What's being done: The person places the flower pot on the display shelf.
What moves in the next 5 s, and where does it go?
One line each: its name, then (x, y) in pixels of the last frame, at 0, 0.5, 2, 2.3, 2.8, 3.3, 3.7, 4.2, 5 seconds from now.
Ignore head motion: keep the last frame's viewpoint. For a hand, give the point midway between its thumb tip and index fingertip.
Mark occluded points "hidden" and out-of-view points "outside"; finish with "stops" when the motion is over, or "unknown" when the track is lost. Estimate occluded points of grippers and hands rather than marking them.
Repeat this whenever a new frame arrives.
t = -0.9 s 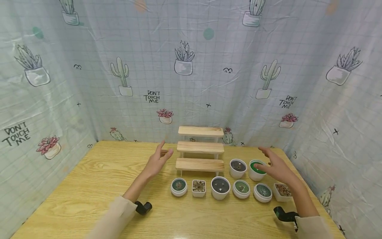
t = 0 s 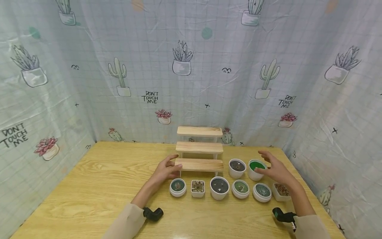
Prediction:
round white pot with bright green filling: (257, 169) (257, 169) (259, 162) (257, 160) (249, 155) (237, 147) (227, 141) (216, 132) (208, 127)
right hand: (255, 161) (253, 165) (255, 158) (254, 156) (245, 151) (234, 144) (224, 137) (214, 129) (205, 123)

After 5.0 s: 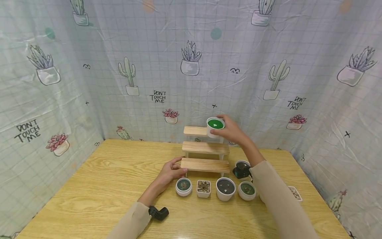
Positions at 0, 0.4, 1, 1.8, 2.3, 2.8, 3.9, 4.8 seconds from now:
round white pot with bright green filling: (215, 127) (212, 124) (203, 123) (197, 124) stops
right hand: (212, 123) (210, 121) (201, 121) (196, 122) (197, 121) (197, 122) (219, 131) (243, 155)

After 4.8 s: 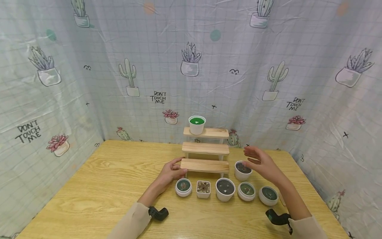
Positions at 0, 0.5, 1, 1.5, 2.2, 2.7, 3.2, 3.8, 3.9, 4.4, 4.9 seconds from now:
round white pot with dark gray filling: (243, 171) (243, 171) (243, 171) (243, 171) (243, 170) (243, 170) (245, 168) (244, 165) (244, 165) (243, 163) (245, 161)
right hand: (243, 155) (244, 160) (245, 163) (243, 166) (243, 170) (242, 169) (244, 166) (243, 163) (243, 162) (242, 160) (243, 157)

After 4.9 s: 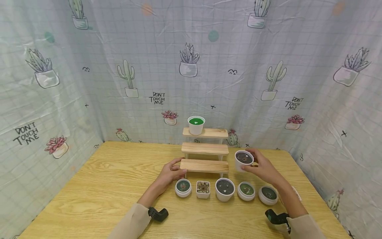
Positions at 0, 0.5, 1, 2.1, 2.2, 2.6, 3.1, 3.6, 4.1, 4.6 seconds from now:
round white pot with dark gray filling: (244, 161) (242, 154) (239, 150) (229, 140) (229, 138) (227, 134) (224, 129) (220, 127) stops
right hand: (242, 157) (241, 151) (239, 148) (228, 138) (227, 136) (225, 132) (222, 127) (218, 125) stops

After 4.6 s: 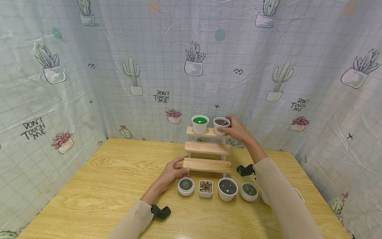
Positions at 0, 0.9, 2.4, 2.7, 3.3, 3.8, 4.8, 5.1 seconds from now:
right hand: (221, 123) (223, 124) (249, 139) (260, 146) (273, 157) (278, 169) (291, 192) (292, 195)

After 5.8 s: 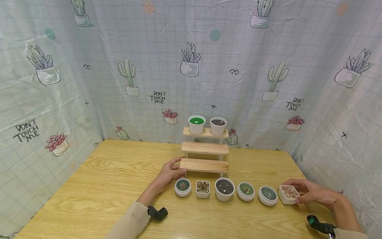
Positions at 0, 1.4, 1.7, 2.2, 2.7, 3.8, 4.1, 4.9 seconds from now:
square white pot with pinkish pebbles: (289, 195) (284, 182) (280, 179) (272, 174) (264, 171) (248, 166) (244, 164) (229, 155)
right hand: (288, 194) (282, 180) (278, 178) (269, 173) (262, 170) (245, 165) (241, 163) (226, 154)

